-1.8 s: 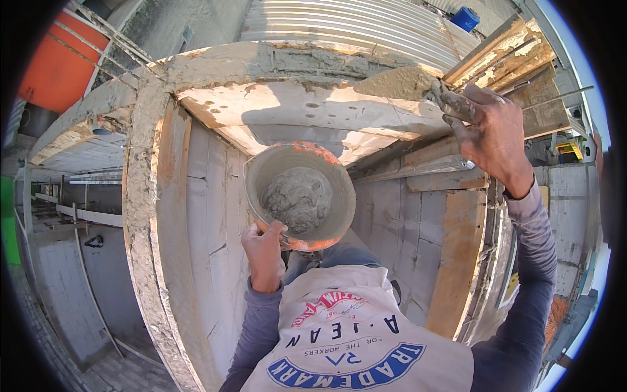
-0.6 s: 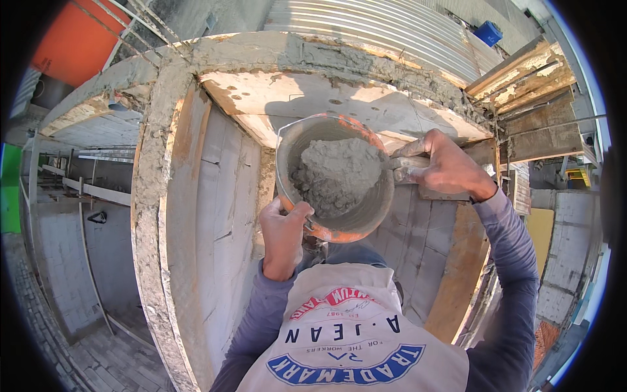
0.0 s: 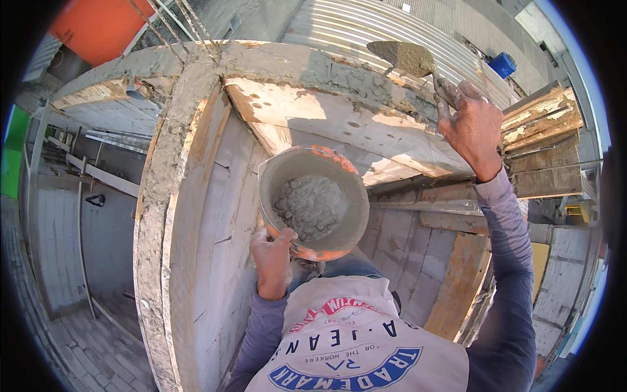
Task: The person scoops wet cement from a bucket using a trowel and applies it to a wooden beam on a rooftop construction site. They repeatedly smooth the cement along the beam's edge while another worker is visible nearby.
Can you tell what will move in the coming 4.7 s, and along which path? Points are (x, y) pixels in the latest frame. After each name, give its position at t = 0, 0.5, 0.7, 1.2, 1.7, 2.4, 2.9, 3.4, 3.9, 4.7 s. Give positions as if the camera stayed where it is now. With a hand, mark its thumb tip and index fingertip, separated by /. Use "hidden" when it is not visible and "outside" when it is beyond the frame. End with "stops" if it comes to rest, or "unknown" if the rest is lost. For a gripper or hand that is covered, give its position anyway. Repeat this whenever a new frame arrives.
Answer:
orange cement bucket: (313, 203) (313, 204) (316, 203) (332, 206) (356, 194) (333, 203) (338, 204) (336, 194) (280, 225) (273, 239)
metal trowel: (423, 69) (347, 168) (346, 197) (351, 217) (459, 145) (369, 177) (346, 216) (409, 145) (440, 86) (404, 105)
left hand: (289, 232)/(289, 231) (291, 233)/(291, 232) (297, 231)/(297, 227) (305, 234)/(305, 232) (321, 222)/(319, 219) (308, 230)/(309, 227) (311, 230)/(310, 227) (306, 221)/(306, 220) (260, 253)/(259, 253) (260, 267)/(260, 269)
right hand: (446, 109)/(450, 99) (371, 187)/(372, 174) (367, 210)/(369, 198) (374, 226)/(379, 210) (483, 164)/(487, 158) (391, 196)/(393, 190) (359, 228)/(368, 222) (439, 159)/(442, 153) (463, 107)/(471, 100) (421, 118)/(431, 114)

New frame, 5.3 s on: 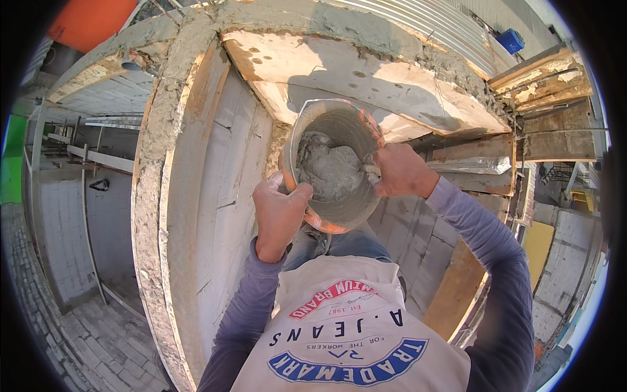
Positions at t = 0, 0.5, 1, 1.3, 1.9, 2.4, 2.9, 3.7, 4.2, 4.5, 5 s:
orange cement bucket: (333, 166) (386, 151) (386, 137) (353, 150) (327, 160) (337, 160) (363, 173) (413, 155) (389, 161) (384, 154) (385, 152)
metal trowel: (358, 171) (408, 161) (488, 69) (492, 53) (448, 56) (390, 118) (376, 190) (466, 152) (532, 104) (434, 138) (398, 146)
left hand: (303, 187)/(303, 185) (347, 172)/(346, 171) (345, 159)/(345, 157) (317, 175)/(316, 174) (296, 187)/(294, 190) (307, 185)/(307, 187) (339, 185)/(338, 188) (372, 169)/(372, 164) (356, 179)/(355, 174) (351, 171)/(353, 169) (354, 160)/(353, 161)
right hand: (382, 184)/(386, 170) (435, 181)/(434, 170) (520, 98)/(520, 89) (512, 92)/(519, 88) (473, 85)/(483, 85) (424, 139)/(428, 132) (395, 194)/(397, 179) (498, 178)/(501, 167) (550, 141)/(546, 117) (459, 172)/(457, 150) (414, 172)/(414, 160)

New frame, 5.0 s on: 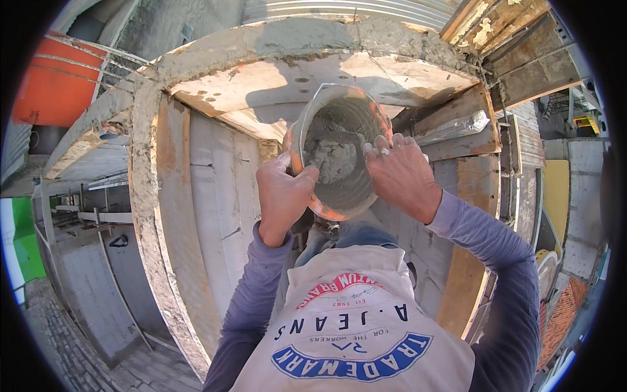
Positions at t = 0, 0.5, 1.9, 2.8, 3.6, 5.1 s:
orange cement bucket: (339, 152) (353, 158) (306, 181) (273, 210) (279, 208) (266, 233)
metal trowel: (357, 140) (373, 174) (463, 33) (464, 35) (426, 36) (297, 21)
left hand: (309, 170)/(311, 171) (329, 172)/(329, 171) (283, 209)/(282, 211) (260, 236)/(260, 239) (262, 234)/(261, 240) (256, 262)/(260, 264)
right hand: (381, 162)/(378, 149) (391, 175)/(399, 163) (491, 69)/(492, 65) (494, 50)/(494, 52) (460, 70)/(464, 61) (333, 37)/(343, 26)

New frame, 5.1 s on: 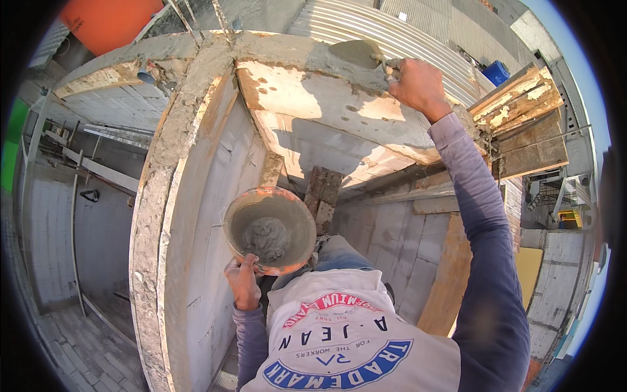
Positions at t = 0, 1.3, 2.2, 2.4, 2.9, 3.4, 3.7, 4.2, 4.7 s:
orange cement bucket: (269, 231) (304, 177) (398, 163) (383, 166) (288, 208) (263, 229) (290, 216) (356, 186) (370, 187)
metal trowel: (373, 60) (318, 175) (447, 176) (499, 140) (483, 111) (474, 86) (479, 116) (377, 168) (363, 196)
left hand: (251, 256)/(254, 260) (283, 189)/(280, 195) (358, 171)/(358, 171) (348, 176)/(347, 177) (263, 225)/(264, 229) (242, 250)/(244, 252) (268, 236)/(269, 239) (328, 198)/(327, 199) (343, 184)/(343, 181)
right hand: (395, 83)/(404, 78) (340, 184)/(342, 175) (474, 188)/(484, 176) (520, 161)/(525, 160) (497, 103)/(496, 102) (491, 99)/(488, 98) (504, 120)/(501, 117) (393, 192)/(396, 188) (377, 213)/(381, 207)

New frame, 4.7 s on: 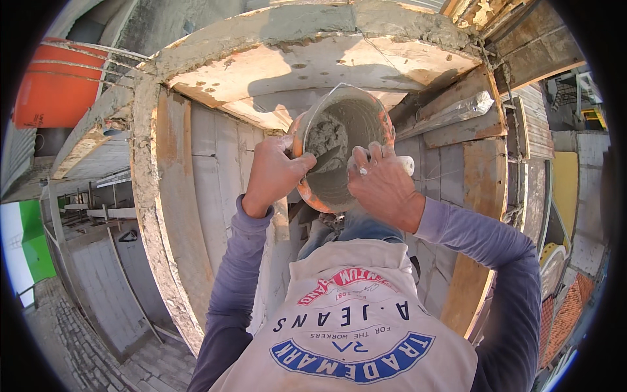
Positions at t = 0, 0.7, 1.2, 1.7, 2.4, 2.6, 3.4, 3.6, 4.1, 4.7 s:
orange cement bucket: (342, 149) (334, 153) (311, 143) (333, 131) (335, 127) (312, 148) (273, 196) (275, 195) (275, 193) (278, 187)
metal trowel: (341, 160) (360, 133) (333, 146) (352, 153) (497, 21) outside outside outside (472, 3) (443, 14)
left hand: (308, 158)/(309, 154) (309, 151)/(305, 140) (293, 147)/(292, 123) (286, 140)/(288, 140) (285, 135)/(279, 152) (269, 158)/(262, 175) (243, 212)/(244, 217) (244, 212)/(247, 216) (243, 208)/(246, 218) (246, 200)/(245, 212)
right hand: (363, 174)/(366, 166) (379, 152)/(380, 150) (353, 156)/(360, 143) (378, 159)/(382, 153) (525, 42)/(533, 39) outside/(491, 1) outside/(482, 2) (493, 4)/(488, 2) (484, 3)/(493, 10) (496, 45)/(489, 36)

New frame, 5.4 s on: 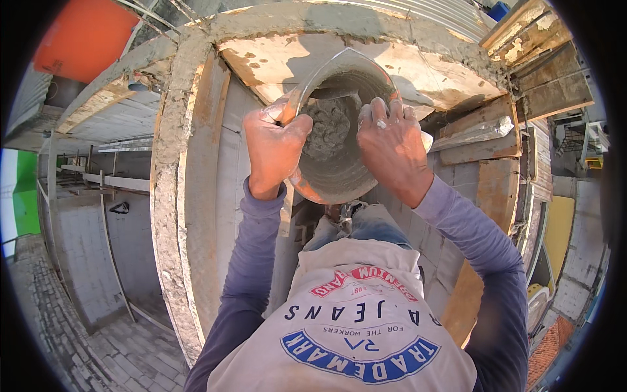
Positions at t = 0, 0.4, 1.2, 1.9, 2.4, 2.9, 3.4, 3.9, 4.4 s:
orange cement bucket: (343, 127) (336, 125) (367, 120) (324, 145) (289, 180) (294, 182) (295, 177) stops
metal trowel: (353, 99) (356, 123) (374, 149) (505, 54) (496, 46) (490, 27) (488, 60) (470, 46) (434, 5)
left hand: (301, 121)/(307, 114) (300, 125)/(308, 92) (318, 133)/(321, 122) (282, 158)/(278, 172) (256, 196)/(259, 197) (259, 198)/(263, 202) (261, 190)/(263, 193) (260, 198)/(261, 203) (258, 192)/(261, 195)
right hand: (373, 143)/(376, 137) (378, 151)/(381, 144) (400, 160)/(409, 175) (533, 77)/(538, 76) (521, 52)/(518, 50) (511, 45)/(511, 47) (512, 71)/(514, 62) (502, 67)/(503, 58) (471, 37)/(473, 30)

